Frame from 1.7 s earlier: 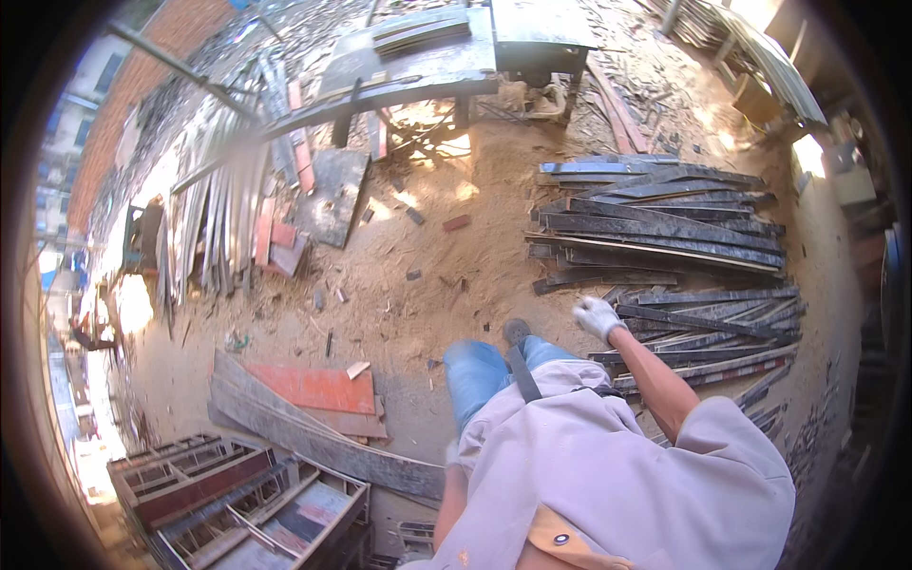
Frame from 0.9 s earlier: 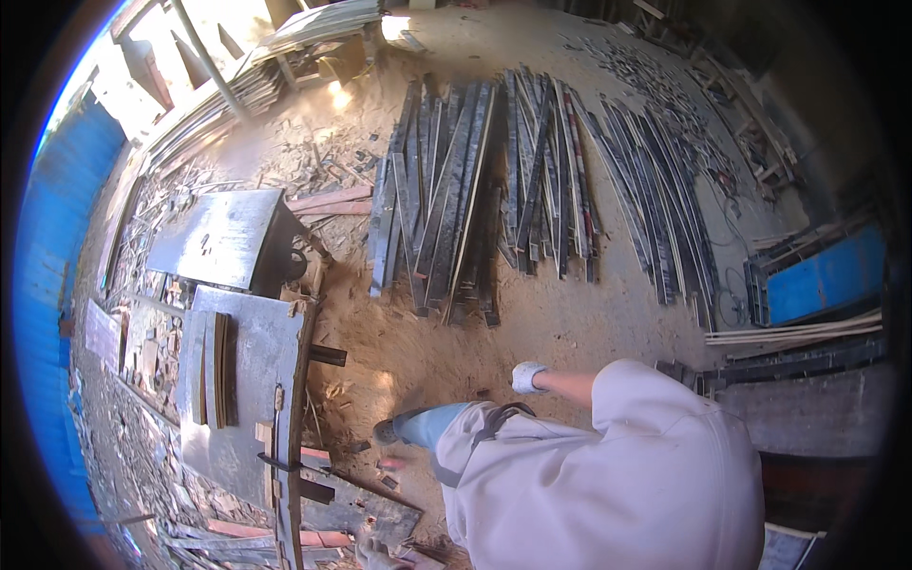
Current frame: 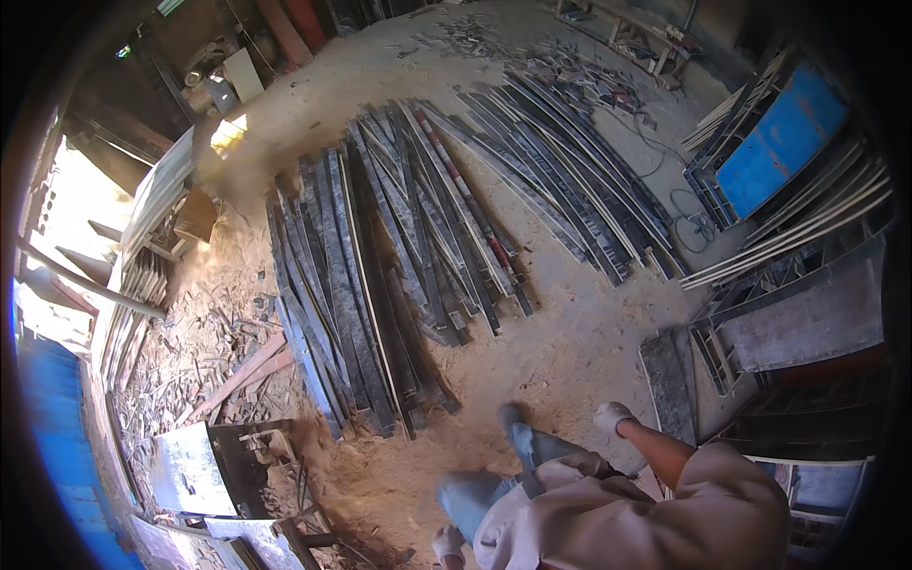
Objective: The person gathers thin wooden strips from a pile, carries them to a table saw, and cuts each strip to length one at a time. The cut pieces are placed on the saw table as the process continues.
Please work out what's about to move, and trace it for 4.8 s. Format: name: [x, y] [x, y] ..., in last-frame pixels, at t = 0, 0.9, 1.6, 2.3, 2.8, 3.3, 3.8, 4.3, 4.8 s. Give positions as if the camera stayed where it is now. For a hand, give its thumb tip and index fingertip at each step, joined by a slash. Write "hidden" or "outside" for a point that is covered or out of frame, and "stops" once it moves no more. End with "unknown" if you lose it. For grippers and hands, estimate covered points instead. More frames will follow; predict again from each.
pair of grey wooden strips: [513, 178] [513, 178] [513, 178] [522, 196] [519, 198] [530, 200] [539, 210] [543, 205] [558, 199]
left hand: [447, 523]/[448, 521] [494, 326]/[492, 329] [541, 268]/[537, 269] [534, 256]/[532, 257] [533, 258]/[529, 259] [532, 231]/[544, 231] [548, 225]/[548, 228] [572, 240]/[563, 239] [551, 227]/[536, 213]
right hand: [595, 420]/[598, 419] [627, 340]/[640, 333] [548, 245]/[563, 220] [546, 250]/[562, 231] [541, 257]/[556, 237] [547, 254]/[555, 228] [582, 279]/[587, 264] [597, 304]/[607, 284] [583, 245]/[587, 229]

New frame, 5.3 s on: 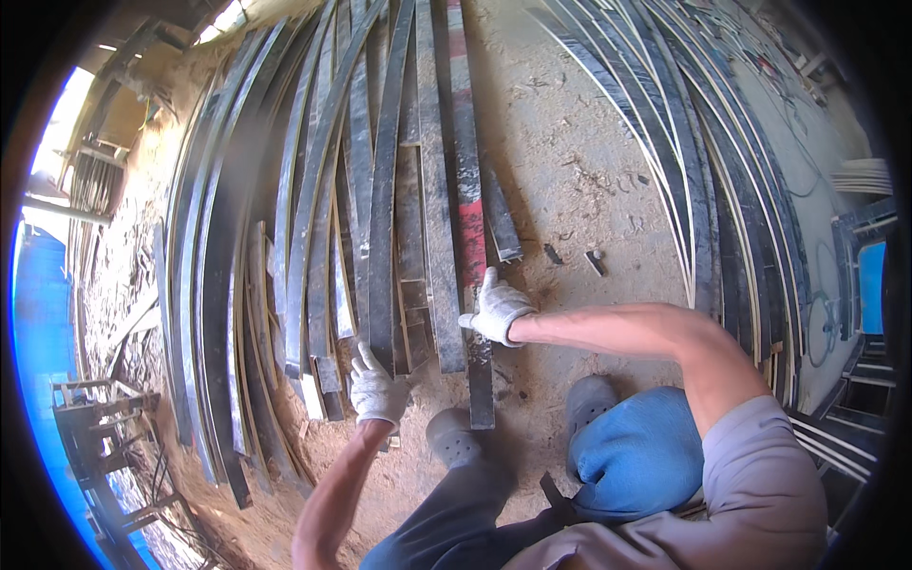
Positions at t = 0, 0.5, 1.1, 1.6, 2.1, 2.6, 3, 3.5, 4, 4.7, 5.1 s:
dark wooden strip with red patches: [467, 185] [478, 163] [521, 139] [515, 153] [458, 152] [450, 168] [422, 178] [394, 171] [414, 176] [406, 180] [435, 201]
pair of long dark wooden strips: [406, 192] [431, 160] [473, 142] [493, 158] [554, 161] [579, 159] [599, 122] stops
pair of dark wooden strips: hidden hidden hidden hidden hidden hidden [462, 169] [480, 157] [471, 164] [483, 167] [473, 176]
left hand: [417, 379]/[356, 339] [440, 333]/[416, 336] [514, 321]/[501, 299] [493, 298]/[499, 284] [487, 296]/[495, 300] [465, 305]/[488, 304] [432, 294]/[448, 286] [424, 305]/[420, 293] [463, 294]/[465, 277] [448, 301]/[450, 289] [494, 292]/[494, 283]
right hand: [463, 318]/[496, 261] [473, 370]/[500, 337] [511, 305]/[518, 312] [514, 328]/[523, 324] [553, 349]/[558, 359] [574, 352]/[579, 339] [522, 250]/[559, 211] [509, 306]/[512, 298] [489, 304]/[490, 307] [523, 327]/[501, 327] [505, 288]/[523, 311]

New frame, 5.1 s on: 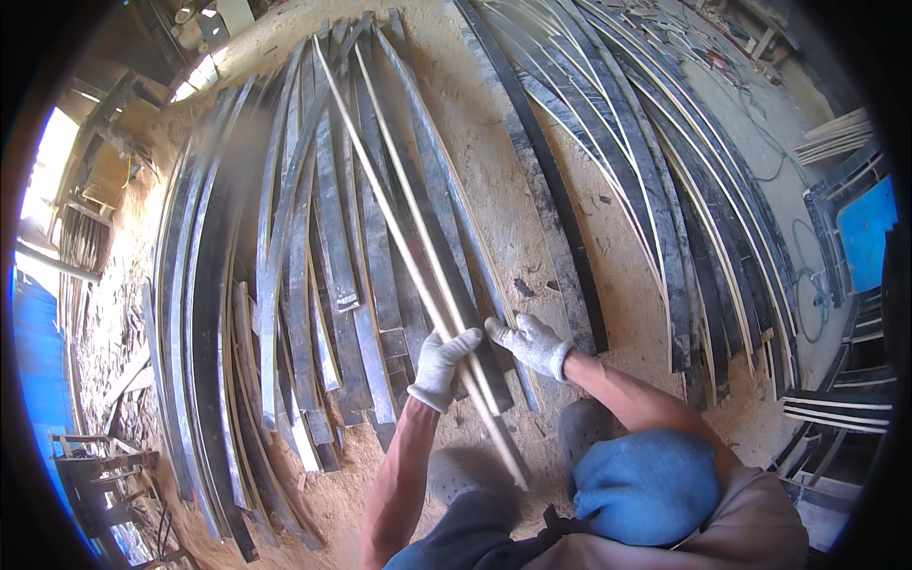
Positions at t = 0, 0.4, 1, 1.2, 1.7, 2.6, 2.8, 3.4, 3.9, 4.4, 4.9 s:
dark wooden strip with red patches: [403, 249] [404, 221] [369, 225] [371, 214] [370, 229] [373, 234] [366, 236] [379, 236] [403, 223] [507, 172] [441, 142]
pair of dark wooden strips: [442, 221] [465, 207] [494, 213] [514, 199] [488, 155] [445, 178] [493, 162] [501, 168] [498, 154] [483, 147] [483, 147]
left hand: [473, 331]/[473, 323] [472, 341]/[486, 345] [420, 353]/[448, 349] [427, 350]/[451, 345] [417, 353]/[439, 347] [422, 354]/[441, 351] [412, 358]/[430, 355] [448, 366]/[451, 362] [468, 346]/[468, 343] [318, 340]/[275, 344] [305, 373]/[302, 382]
right hand: [484, 327]/[507, 347] [505, 352]/[507, 357] [558, 402]/[556, 387] [557, 390]/[554, 372] [521, 249]/[512, 254] [460, 316]/[498, 266] [531, 294]/[558, 255] [544, 312]/[575, 260] [499, 336]/[531, 279] [523, 313]/[529, 298] [455, 242]/[477, 237]

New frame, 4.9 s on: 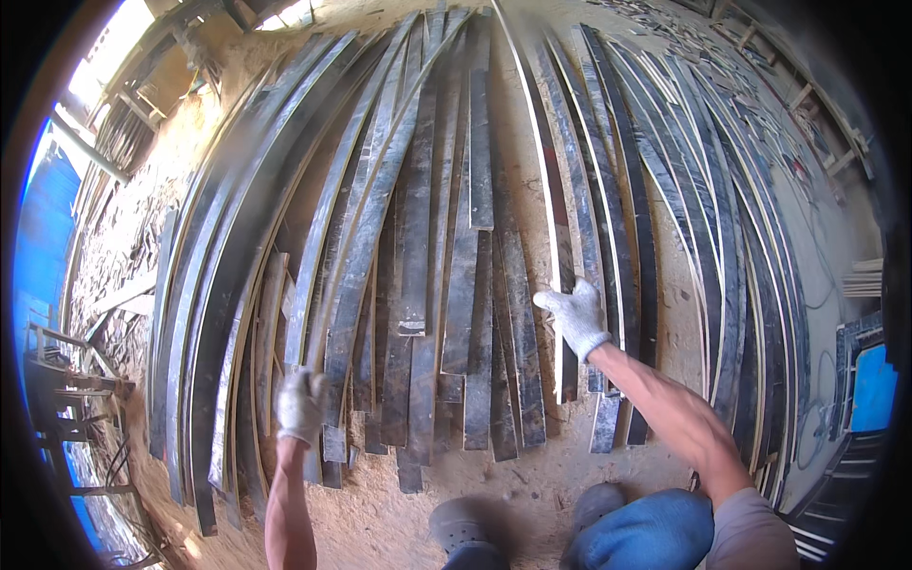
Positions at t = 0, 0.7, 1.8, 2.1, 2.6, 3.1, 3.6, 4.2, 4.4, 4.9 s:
bundle of thin wooden strips: [363, 199] [417, 171] [346, 240] [397, 253] [482, 259] [484, 291] hidden hidden hidden hidden
dark wooden strip with red patches: [553, 185] [513, 173] [533, 229] [510, 222] hidden hidden hidden hidden hidden hidden
left hand: [324, 381]/[316, 387] [448, 291]/[396, 276] [351, 383]/[325, 371] [413, 392]/[423, 385] [513, 409]/[509, 390] [535, 447]/[536, 431] unknown
right hand: [536, 297]/[557, 297] [502, 276]/[524, 271] [527, 301]/[534, 301] [506, 289]/[502, 296] [485, 357]/[483, 359] [455, 350]/[448, 363] unknown

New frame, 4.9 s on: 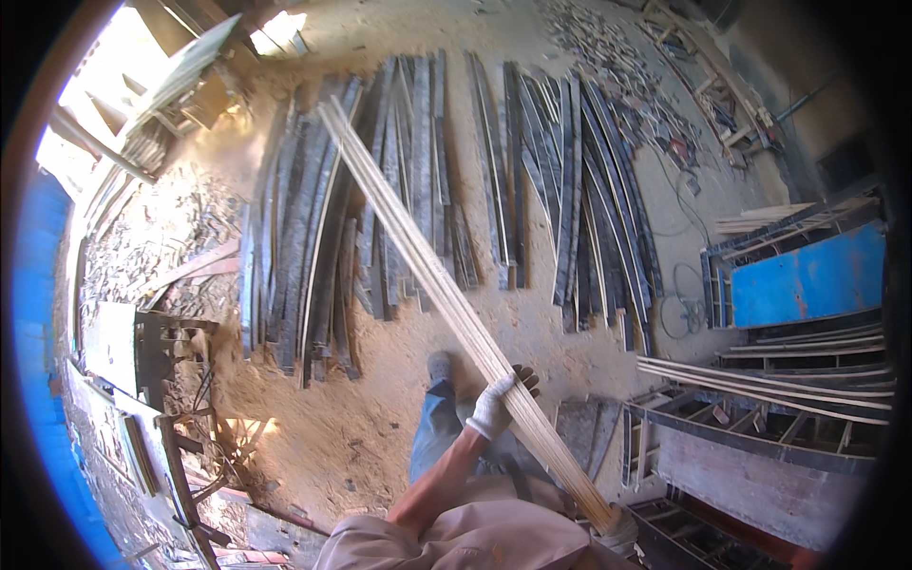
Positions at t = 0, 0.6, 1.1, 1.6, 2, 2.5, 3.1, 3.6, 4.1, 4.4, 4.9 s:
bundle of thin wooden strips: [459, 313] [327, 453] [224, 502] [163, 471] [152, 455] [168, 477] [163, 474] [156, 468] stops
left hand: [508, 378]/[518, 367] [278, 466]/[286, 441] [221, 496]/[224, 483] [162, 481]/[162, 470] [166, 489]/[173, 510] [179, 469]/[162, 461] [177, 467]/[157, 462] [178, 472]/[155, 464] stops
right hand: [592, 522]/[610, 502] [555, 434]/[546, 418] [377, 393]/[348, 381] [158, 350]/[140, 352] [145, 391]/[138, 392] [164, 436]/[156, 432] [154, 375]/[156, 373] [151, 381]/[153, 380] [148, 391]/[156, 378] [149, 400]/[160, 383] [149, 393]/[155, 389]

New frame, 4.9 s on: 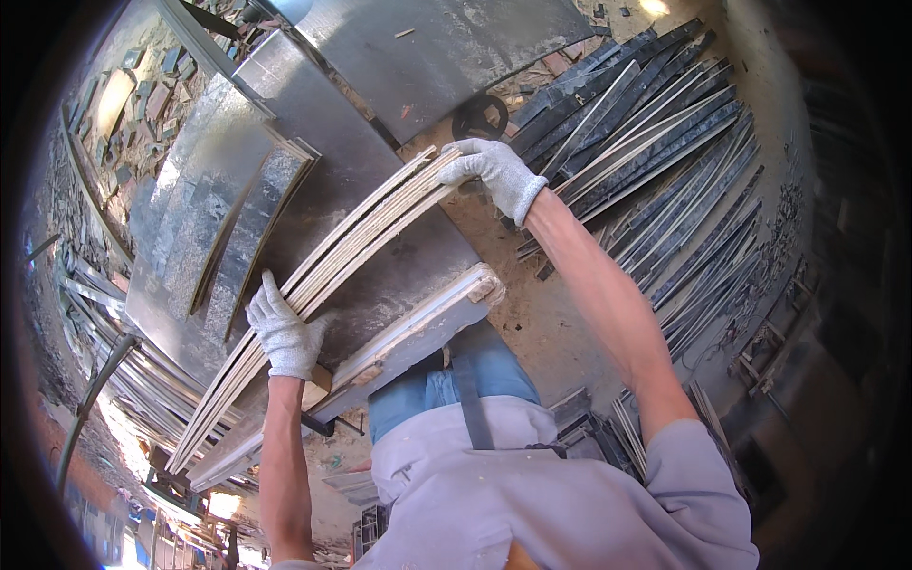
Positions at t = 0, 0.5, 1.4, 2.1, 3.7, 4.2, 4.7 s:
bundle of thin wooden strips: [299, 296] [302, 293] [293, 304] [289, 297] [271, 296] [281, 305] [291, 350]
left hand: [327, 316]/[263, 271] [322, 310]/[261, 269] [314, 305]/[288, 274] [318, 288]/[289, 269] [310, 262]/[272, 261] [329, 264]/[292, 261] [297, 397]/[299, 376]
right hand: [444, 172]/[440, 158] [469, 165]/[469, 163] [357, 256]/[340, 226] [362, 246]/[350, 217] [348, 236]/[335, 201] [367, 243]/[355, 199] [486, 233]/[464, 206]

